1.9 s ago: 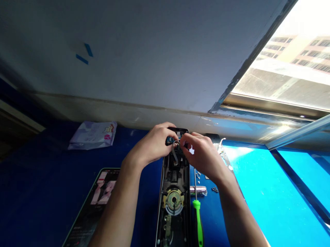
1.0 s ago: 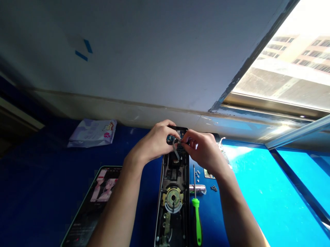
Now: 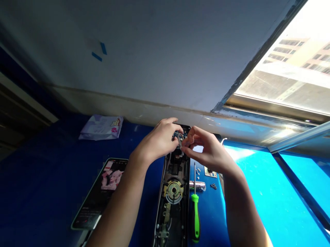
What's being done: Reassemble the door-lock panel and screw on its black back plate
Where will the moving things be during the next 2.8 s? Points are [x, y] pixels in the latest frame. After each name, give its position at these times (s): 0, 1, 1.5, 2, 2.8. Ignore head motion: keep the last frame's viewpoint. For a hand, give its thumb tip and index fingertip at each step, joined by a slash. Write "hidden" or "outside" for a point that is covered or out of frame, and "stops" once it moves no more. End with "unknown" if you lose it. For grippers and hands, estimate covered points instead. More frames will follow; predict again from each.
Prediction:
short grey ribbon cable: [180, 143] [176, 148] stops
left hand: [174, 139]/[184, 135] [177, 164]/[177, 149] [178, 164]/[175, 152] [177, 163]/[178, 158] [176, 163]/[178, 158]
right hand: [184, 151]/[189, 147] [181, 152]/[184, 150] [181, 152]/[184, 152] [184, 156]/[183, 157] [187, 160]/[178, 162]

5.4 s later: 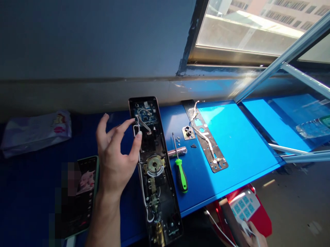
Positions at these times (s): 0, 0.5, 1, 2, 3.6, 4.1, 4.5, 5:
green and black screwdriver: [179, 163] [179, 163] [179, 163] [179, 163] [179, 163] [177, 165] [191, 150] [208, 129]
white charger with cable: hidden [256, 226] [246, 219] [246, 224] hidden hidden hidden hidden
left hand: [141, 136]/[135, 122] [140, 135]/[134, 121] [141, 135]/[135, 120] [142, 135]/[135, 120] [143, 138]/[137, 121] [144, 136]/[139, 121] [141, 135]/[140, 122] [174, 138]/[180, 135]

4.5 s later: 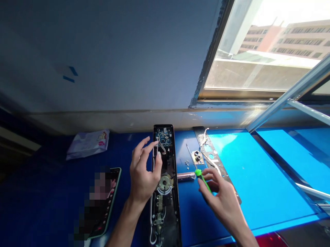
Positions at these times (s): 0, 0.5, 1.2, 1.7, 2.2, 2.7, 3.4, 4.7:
green and black screwdriver: [199, 174] [215, 156] [209, 153] [218, 150] [202, 137] [194, 135] [180, 125] [146, 135]
small screw: hidden hidden [187, 155] [188, 155] [171, 150] [166, 153] [156, 147] hidden
left hand: [158, 154]/[159, 144] [184, 161]/[189, 158] [183, 160]/[187, 158] [187, 162]/[187, 154] [171, 152]/[174, 150] [166, 157]/[168, 151] [159, 158]/[157, 145] [156, 159]/[156, 145]
right hand: [198, 179]/[201, 178] [214, 151]/[217, 151] [208, 150]/[211, 151] [219, 144]/[225, 139] [203, 128]/[210, 118] [195, 125]/[201, 114] [183, 123]/[196, 99] [155, 136]/[147, 114]

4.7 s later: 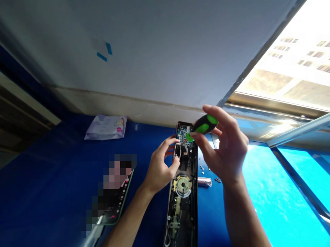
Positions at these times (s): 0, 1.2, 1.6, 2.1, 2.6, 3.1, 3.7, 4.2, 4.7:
green and black screwdriver: [196, 132] [200, 130] [197, 129] [206, 130] [211, 132] [205, 132] [200, 131] [195, 144] [251, 146]
left hand: [177, 156]/[180, 141] [177, 156]/[175, 138] [176, 154]/[172, 138] [176, 153]/[171, 138] [177, 154]/[172, 141] [178, 155]/[173, 142] [177, 155]/[171, 140] [179, 155]/[174, 140] [182, 159]/[189, 147]
right hand: [196, 134]/[206, 108] [215, 128]/[208, 105] [209, 130]/[204, 105] [205, 130]/[209, 112] [208, 128]/[211, 112] [207, 133]/[208, 106] [198, 135]/[201, 111] [194, 146]/[186, 132] [241, 144]/[256, 125]

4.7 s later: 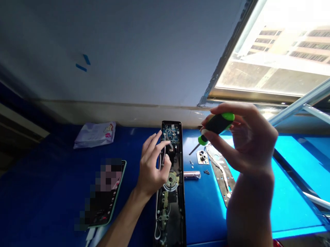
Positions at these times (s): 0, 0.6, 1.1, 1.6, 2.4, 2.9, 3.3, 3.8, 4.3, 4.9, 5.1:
green and black screwdriver: [207, 135] [200, 145] [207, 130] [205, 130] [200, 130] [202, 136] [196, 146] [187, 145] [187, 147] stops
small screw: hidden [197, 163] [186, 156] [177, 158] [174, 160] [177, 159] hidden hidden hidden hidden hidden
left hand: [166, 156]/[171, 144] [174, 161]/[182, 152] [182, 166]/[183, 159] [179, 161]/[179, 164] [179, 161]/[177, 165] [177, 159]/[177, 160] [181, 164]/[180, 155] [180, 162]/[178, 150] [173, 156]/[163, 133] stops
right hand: [202, 135]/[207, 116] [196, 146]/[195, 137] [205, 119]/[216, 107] [208, 119]/[214, 105] [201, 122]/[209, 106] [201, 137]/[212, 109] [193, 150]/[194, 128] [185, 149]/[182, 135] [191, 142]/[175, 124] [184, 147]/[180, 131] [195, 138]/[183, 124]

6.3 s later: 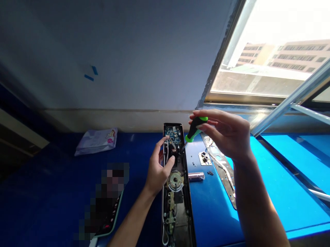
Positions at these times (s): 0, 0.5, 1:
right hand: [199, 128]/[193, 112] [191, 135]/[194, 119] [197, 132]/[191, 115]

